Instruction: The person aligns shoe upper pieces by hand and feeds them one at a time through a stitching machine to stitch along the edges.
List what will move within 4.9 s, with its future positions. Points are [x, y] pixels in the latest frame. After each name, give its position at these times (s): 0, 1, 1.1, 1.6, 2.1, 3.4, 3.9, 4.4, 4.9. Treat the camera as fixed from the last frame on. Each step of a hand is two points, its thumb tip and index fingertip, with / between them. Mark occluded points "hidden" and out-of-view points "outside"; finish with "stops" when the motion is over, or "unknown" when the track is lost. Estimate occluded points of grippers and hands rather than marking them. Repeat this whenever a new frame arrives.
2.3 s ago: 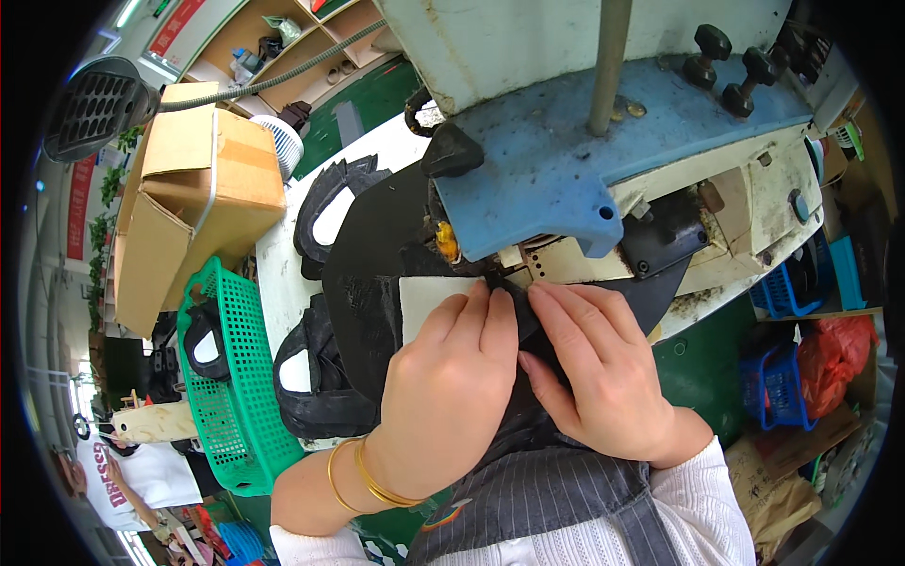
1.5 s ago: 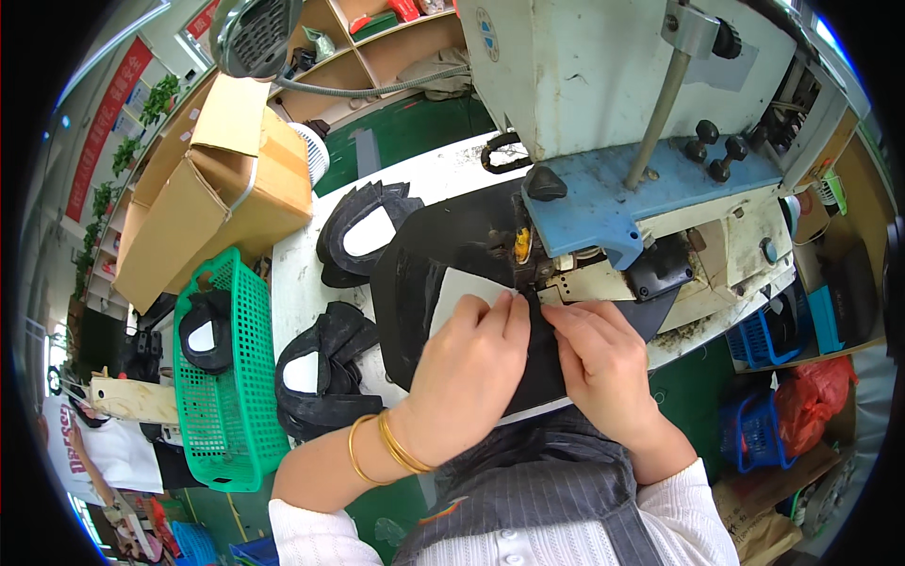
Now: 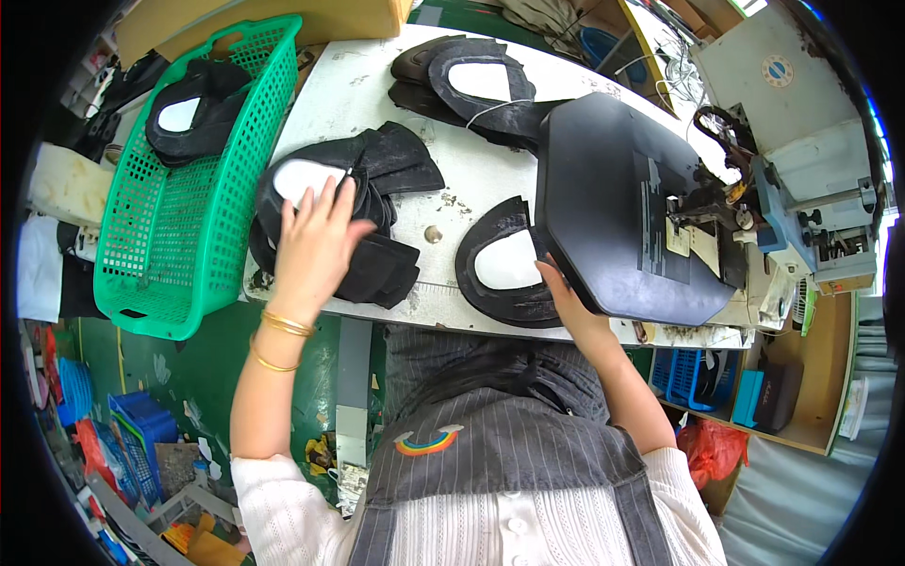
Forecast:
black shoe upper with white toe patch: [512, 263] [507, 255] [505, 256] [482, 282] [507, 383] [593, 208] [579, 170] [610, 189] [616, 183]
left hand: [353, 216]/[348, 173] [551, 282]/[545, 276] [549, 280]/[541, 271] [420, 258]/[415, 260] [500, 364]/[512, 348] [550, 254]/[590, 221] [562, 204]/[583, 183] [608, 229]/[639, 208] [597, 205]/[638, 205]
right hand: [538, 272]/[548, 259] [543, 247]/[548, 230] [539, 245]/[545, 228] [556, 284]/[560, 261] [537, 365]/[556, 346] [632, 278]/[641, 236] [617, 250]/[627, 213] [649, 284]/[663, 244] [647, 287]/[662, 246]

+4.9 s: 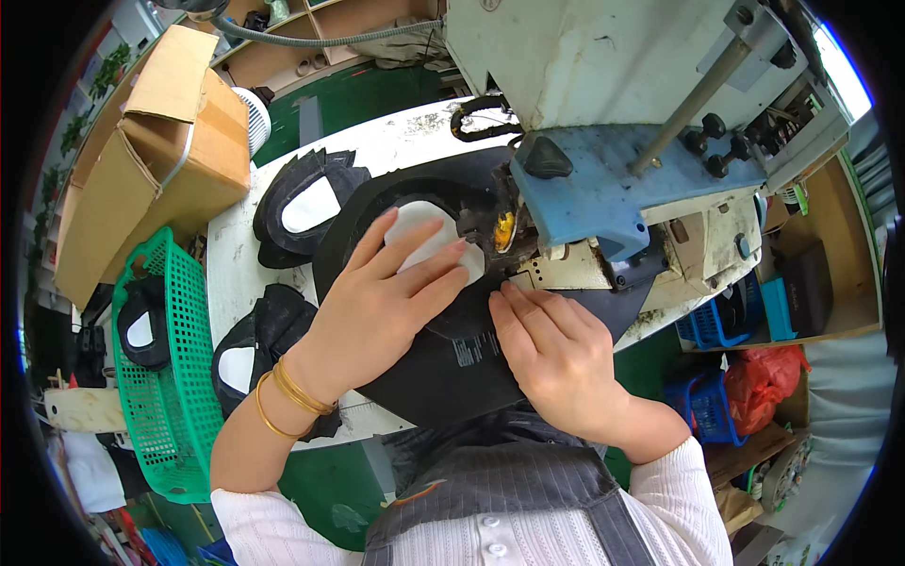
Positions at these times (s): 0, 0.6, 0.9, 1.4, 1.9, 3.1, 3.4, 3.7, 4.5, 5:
black shoe upper with white toe patch: [436, 252] [429, 241] [427, 237] [422, 229] [414, 230] [405, 266] [409, 274] [413, 273] [417, 285] [429, 300]
left hand: [415, 296]/[462, 266] [398, 287]/[459, 255] [394, 283]/[460, 249] [387, 280]/[451, 247] [393, 280]/[448, 247] [411, 344]/[443, 284] [390, 368]/[439, 313] [382, 350]/[440, 306] [432, 350]/[454, 297] [473, 350]/[480, 290]
right hand: [519, 343]/[509, 296] [487, 351]/[502, 304] [481, 355]/[503, 301] [461, 365]/[496, 298] [450, 363]/[489, 289] [489, 329]/[489, 290] [493, 340]/[492, 301] [486, 342]/[488, 303] [501, 358]/[496, 299] [515, 362]/[530, 299]

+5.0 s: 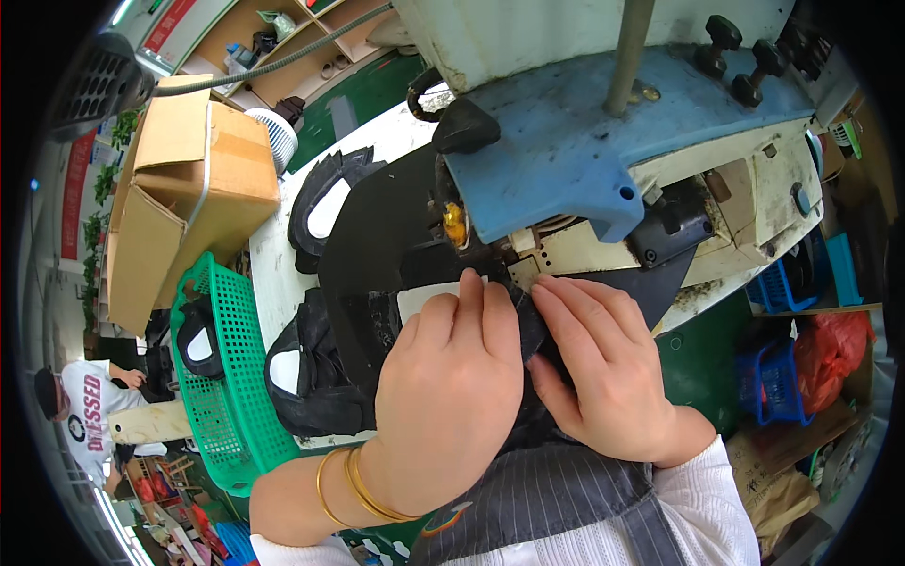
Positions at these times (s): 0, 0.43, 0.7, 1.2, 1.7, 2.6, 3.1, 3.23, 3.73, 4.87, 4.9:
black shoe upper with white toe patch: [438, 300] [443, 291] [441, 287] [435, 285] [359, 377] [395, 469] [364, 427] [276, 408] [292, 373] stops
black shoe upper with white toe patch: hidden hidden hidden hidden hidden [344, 407] [344, 407] [344, 407] [428, 400] [186, 488] [191, 487]
left hand: [486, 351]/[485, 287] [481, 347]/[500, 277] [472, 334]/[508, 266] [494, 331]/[487, 278] [387, 414]/[390, 392] [367, 443]/[368, 411] [344, 430]/[337, 403] [286, 423]/[259, 397] [497, 423]/[440, 382] [249, 376]/[218, 378] [254, 372]/[220, 371]
right hand: [537, 360]/[542, 292] [534, 352]/[546, 287] [534, 340]/[546, 279] [550, 318]/[535, 275] [448, 378]/[449, 327] [395, 453]/[369, 424] [409, 388]/[394, 366] [481, 347]/[481, 313] [497, 368]/[489, 347] [307, 378]/[264, 377] [308, 371]/[261, 368]

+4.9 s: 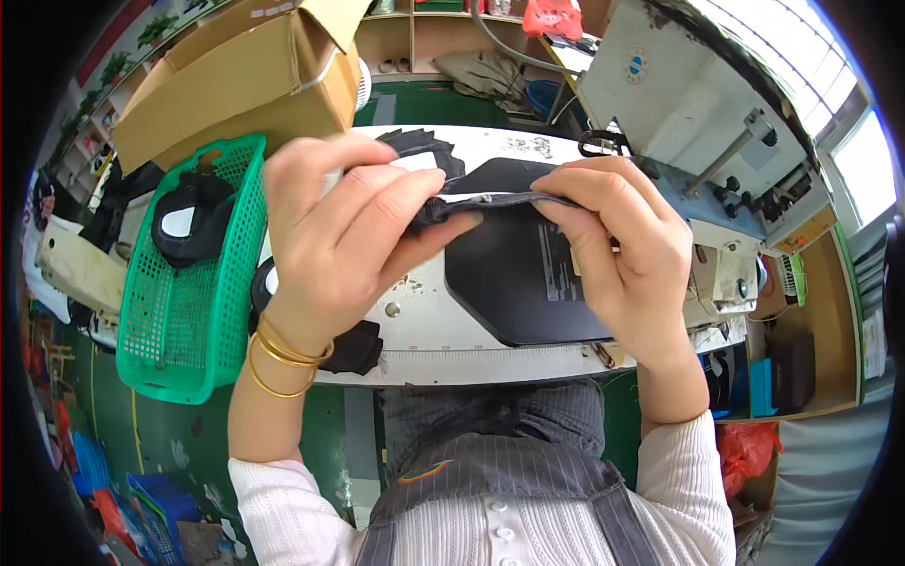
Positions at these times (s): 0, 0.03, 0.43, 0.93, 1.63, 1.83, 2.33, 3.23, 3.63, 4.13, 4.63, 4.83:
black shoe upper with white toe patch: [481, 202] [494, 204] [515, 238] [566, 202] [578, 204] [578, 205] [586, 207] [578, 206] [586, 206] [592, 209] stops
left hand: [418, 210]/[426, 183] [427, 210]/[437, 179] [452, 288]/[461, 276] [504, 240]/[545, 221] [514, 257]/[555, 243] [502, 265]/[553, 250] [506, 265]/[553, 247] [511, 257]/[559, 247] [506, 246]/[558, 242] [493, 237]/[555, 235] [491, 227]/[551, 229] [492, 226]/[551, 229]
right hand: [546, 221]/[546, 196] [553, 217]/[552, 189] [541, 315]/[532, 276] [572, 300]/[572, 265] [579, 311]/[582, 273] [578, 310]/[581, 272] [545, 319]/[547, 281] [579, 315]/[579, 273] [575, 317]/[581, 278] [560, 311]/[579, 274] [543, 317]/[574, 272] [537, 316]/[572, 270]

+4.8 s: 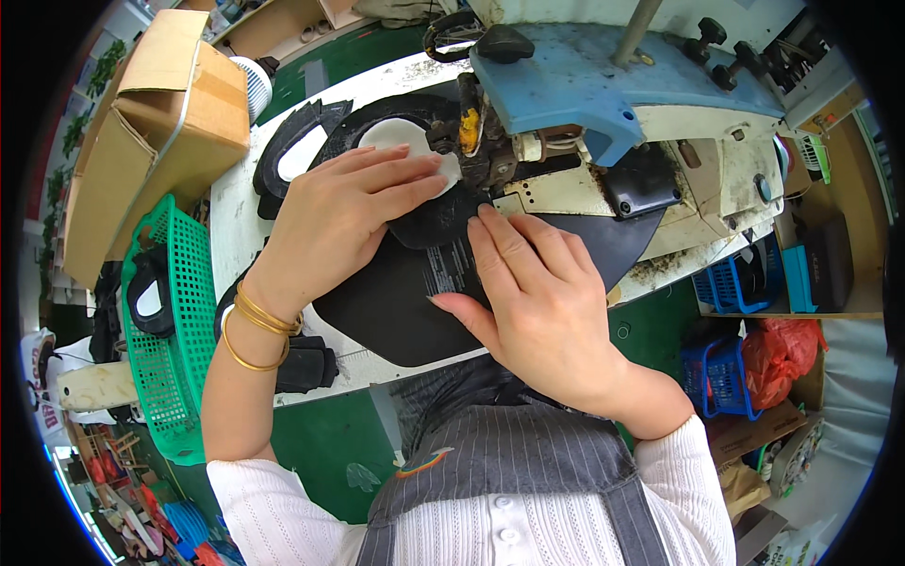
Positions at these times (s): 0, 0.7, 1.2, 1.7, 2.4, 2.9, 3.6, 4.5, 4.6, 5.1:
black shoe upper with white toe patch: [413, 166] [400, 171] [393, 192] [393, 196] [408, 209] [406, 210] [422, 232] [429, 223] [426, 223] [396, 223]
left hand: [364, 206]/[440, 176] [378, 220]/[433, 183] [397, 248]/[429, 199] [400, 247]/[427, 194] [362, 297]/[422, 244] [372, 283]/[432, 235] [447, 293]/[462, 227] [475, 284]/[490, 214] [492, 285]/[491, 219] [410, 280]/[433, 233]
right hand: [452, 300]/[482, 225] [446, 299]/[477, 223] [452, 296]/[480, 218] [468, 286]/[479, 221] [476, 286]/[476, 237] [480, 289]/[479, 235] [514, 304]/[515, 230] [520, 286]/[538, 213] [525, 276]/[536, 213] [499, 271]/[479, 239]

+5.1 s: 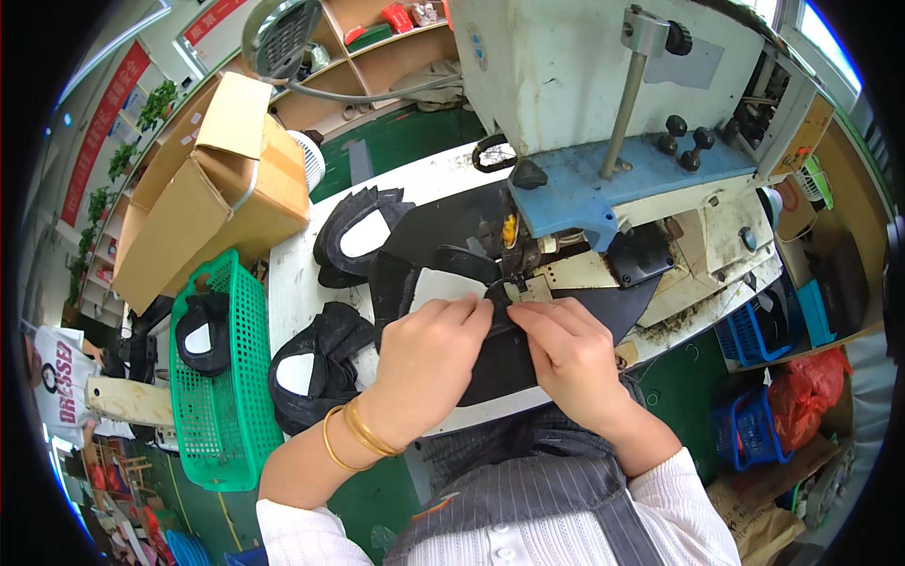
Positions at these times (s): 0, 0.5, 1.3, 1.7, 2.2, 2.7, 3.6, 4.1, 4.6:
black shoe upper with white toe patch: [452, 296] [341, 417] [385, 455] [303, 424] [321, 378] [356, 409] [351, 420] [365, 400] [280, 424]
stack of black shoe uppers: [324, 382] [324, 382] [324, 382] [324, 382] [324, 382] [364, 390] [364, 386] [378, 379] [294, 393]
left hand: [462, 341]/[480, 304] [384, 455]/[384, 442] [366, 462]/[367, 421] [299, 447]/[289, 416] [308, 388]/[280, 382] [354, 429]/[301, 432] [351, 463]/[328, 439] [344, 399]/[325, 381] [256, 441]/[223, 397]
right hand: [531, 334]/[516, 309] [402, 416]/[400, 361] [377, 413]/[379, 411] [388, 363]/[386, 358] [359, 356]/[376, 352] [375, 400]/[362, 368] [384, 432]/[361, 381] [363, 394]/[380, 342] [296, 385]/[299, 344]

